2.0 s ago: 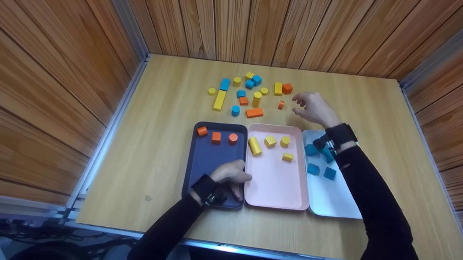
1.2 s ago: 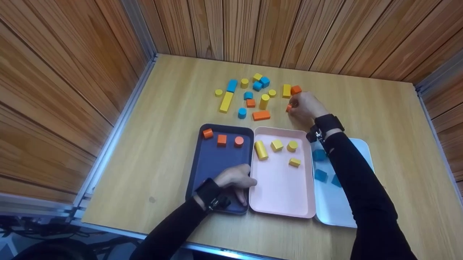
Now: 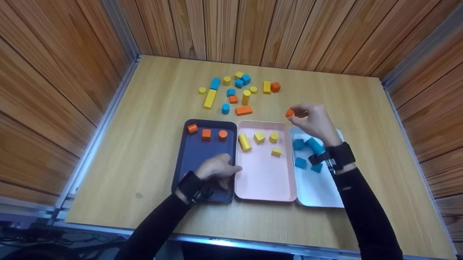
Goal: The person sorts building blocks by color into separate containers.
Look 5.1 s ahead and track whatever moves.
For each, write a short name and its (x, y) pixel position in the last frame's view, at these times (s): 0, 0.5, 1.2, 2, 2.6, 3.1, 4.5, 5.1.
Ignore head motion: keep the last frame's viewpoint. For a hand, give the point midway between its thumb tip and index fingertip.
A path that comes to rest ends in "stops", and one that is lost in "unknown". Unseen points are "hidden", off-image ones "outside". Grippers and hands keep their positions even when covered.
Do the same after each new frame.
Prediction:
short orange cylinder block: (289, 113) (268, 142) (248, 146) (199, 138) hidden hidden (192, 143) (192, 143)
long yellow rectangular block: (210, 99) (210, 99) (210, 99) (210, 99) (210, 99) (210, 99) (215, 93) (214, 90)
left hand: (240, 172) (265, 144) (253, 148) (201, 140) (198, 141) (199, 142) (215, 99) (216, 96)
right hand: (292, 115) (271, 145) (264, 154) (297, 183) stops

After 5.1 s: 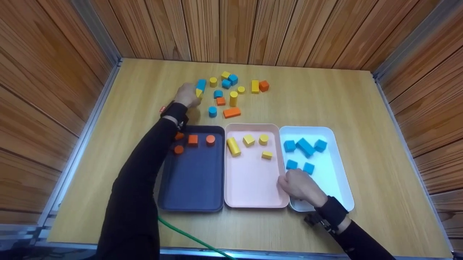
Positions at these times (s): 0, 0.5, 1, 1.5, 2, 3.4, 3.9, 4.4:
long yellow rectangular block: (199, 93) (212, 105) (248, 149) (253, 161) (252, 160) (241, 164) stops
left hand: (201, 99) (212, 115) (243, 155) (247, 167) (246, 165) (214, 108) (188, 90) (194, 94)

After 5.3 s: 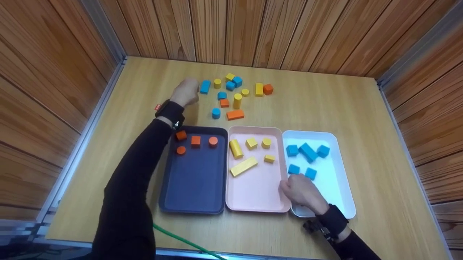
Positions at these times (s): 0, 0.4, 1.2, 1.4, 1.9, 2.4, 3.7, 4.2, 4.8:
short yellow cylinder block: hidden (214, 111) hidden hidden hidden hidden (262, 173) stops
left hand: (198, 98) (218, 114) (268, 169) (270, 173) (272, 177) (270, 177) (222, 113) (222, 117) (220, 112)

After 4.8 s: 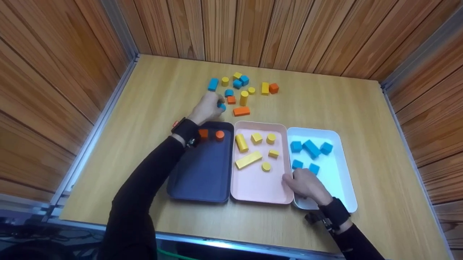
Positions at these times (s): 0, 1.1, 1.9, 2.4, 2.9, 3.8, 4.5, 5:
blue cylinder block: (222, 107) (261, 144) (300, 139) (325, 157) stops
left hand: (227, 107) (266, 141) (239, 168) (234, 176) stops
right hand: (291, 183) (270, 145) (304, 140) (329, 158) (328, 161) (321, 143) (264, 99) (244, 97)

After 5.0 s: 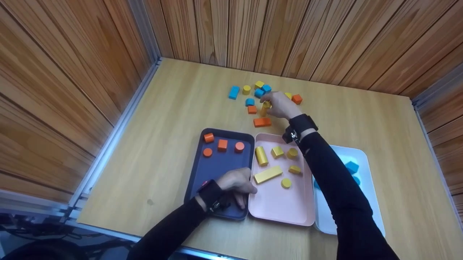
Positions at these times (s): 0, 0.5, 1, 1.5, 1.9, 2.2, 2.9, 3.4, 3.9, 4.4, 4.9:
tall yellow cylinder block: (265, 108) (265, 109) (286, 112) (307, 146) (307, 175) (305, 185) stops
right hand: (266, 108) (268, 107) (288, 111) (307, 148) (307, 179) (304, 187) (302, 189) (302, 185) (310, 139) (294, 107) (288, 100)

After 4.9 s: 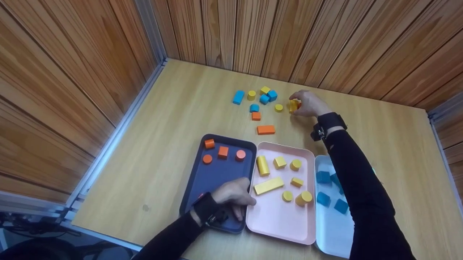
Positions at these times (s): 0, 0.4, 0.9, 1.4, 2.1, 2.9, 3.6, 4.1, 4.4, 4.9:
medium yellow rectangular block: (293, 106) (293, 107) (292, 107) (297, 105) (303, 152) (274, 213) (272, 215) (272, 215) (272, 214) (273, 210)
right hand: (294, 108) (294, 110) (293, 111) (296, 109) (301, 156) (272, 214) (272, 217) (272, 216) (273, 216) (295, 166)

